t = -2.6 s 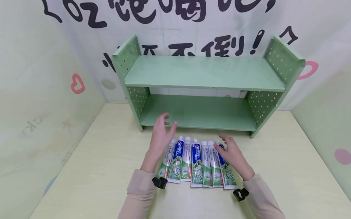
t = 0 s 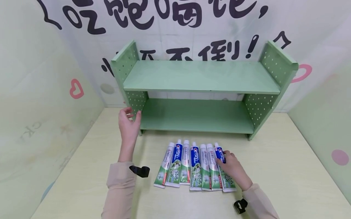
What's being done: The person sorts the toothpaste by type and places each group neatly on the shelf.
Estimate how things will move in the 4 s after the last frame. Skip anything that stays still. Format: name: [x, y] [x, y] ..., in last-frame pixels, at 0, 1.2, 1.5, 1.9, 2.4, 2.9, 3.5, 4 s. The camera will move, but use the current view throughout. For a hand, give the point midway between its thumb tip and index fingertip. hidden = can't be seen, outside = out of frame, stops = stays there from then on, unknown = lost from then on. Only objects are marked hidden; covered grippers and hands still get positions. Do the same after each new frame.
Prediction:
blue and green Crest toothpaste tube: [224, 170] [224, 170] [224, 170] [224, 170] [224, 170] [225, 169] [225, 167] [228, 160]
right hand: [215, 155] [214, 156] [215, 156] [214, 156] [215, 157] [215, 164] [217, 162] [220, 154]

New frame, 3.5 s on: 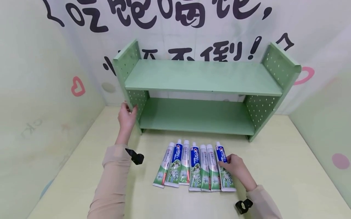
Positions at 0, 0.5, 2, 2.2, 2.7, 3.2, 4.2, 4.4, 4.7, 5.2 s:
blue and green Crest toothpaste tube: [224, 168] [228, 161] [248, 130] [252, 121] [254, 102] [251, 91] [242, 76] [241, 75] [240, 74] [238, 73]
right hand: [217, 163] [220, 155] [238, 122] [242, 113] [243, 97] [240, 88] [232, 74] [232, 73] [232, 70] [229, 71]

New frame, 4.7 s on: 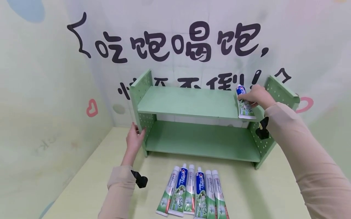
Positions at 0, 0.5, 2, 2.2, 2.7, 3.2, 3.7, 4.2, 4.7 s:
right hand: [236, 98] [234, 99] [232, 95] [232, 98] [239, 112] [240, 140] [230, 159] [221, 172] [216, 187]

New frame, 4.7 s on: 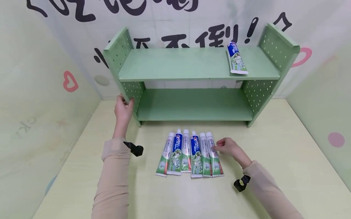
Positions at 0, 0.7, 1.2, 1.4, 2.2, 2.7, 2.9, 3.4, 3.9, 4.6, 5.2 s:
slim white and green toothpaste tube: [214, 155] [214, 154] [214, 154] [215, 156] [221, 149] [227, 129] [228, 121] [228, 109] [229, 106] stops
right hand: [209, 146] [205, 151] [206, 151] [205, 152] [213, 144] [218, 125] [220, 118] [220, 106] [221, 102] [222, 98] [223, 98]

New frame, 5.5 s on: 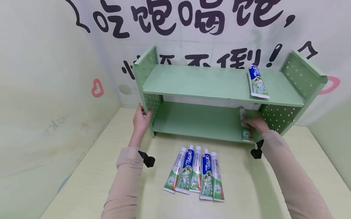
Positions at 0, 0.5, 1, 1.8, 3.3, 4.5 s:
right hand: [240, 117] [238, 123] [234, 124] [224, 140] [209, 169] [209, 171]

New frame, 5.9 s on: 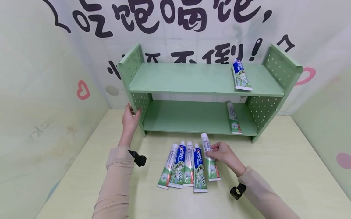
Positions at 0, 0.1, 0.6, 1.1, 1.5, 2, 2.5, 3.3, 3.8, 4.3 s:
slim white and green toothpaste tube: [210, 158] [209, 155] [208, 144] [208, 129] [206, 124] [207, 120] [208, 118] [211, 117] stops
right hand: [203, 152] [202, 149] [201, 138] [202, 125] [200, 120] [200, 117] [201, 115] [204, 113] [207, 112] [207, 112]

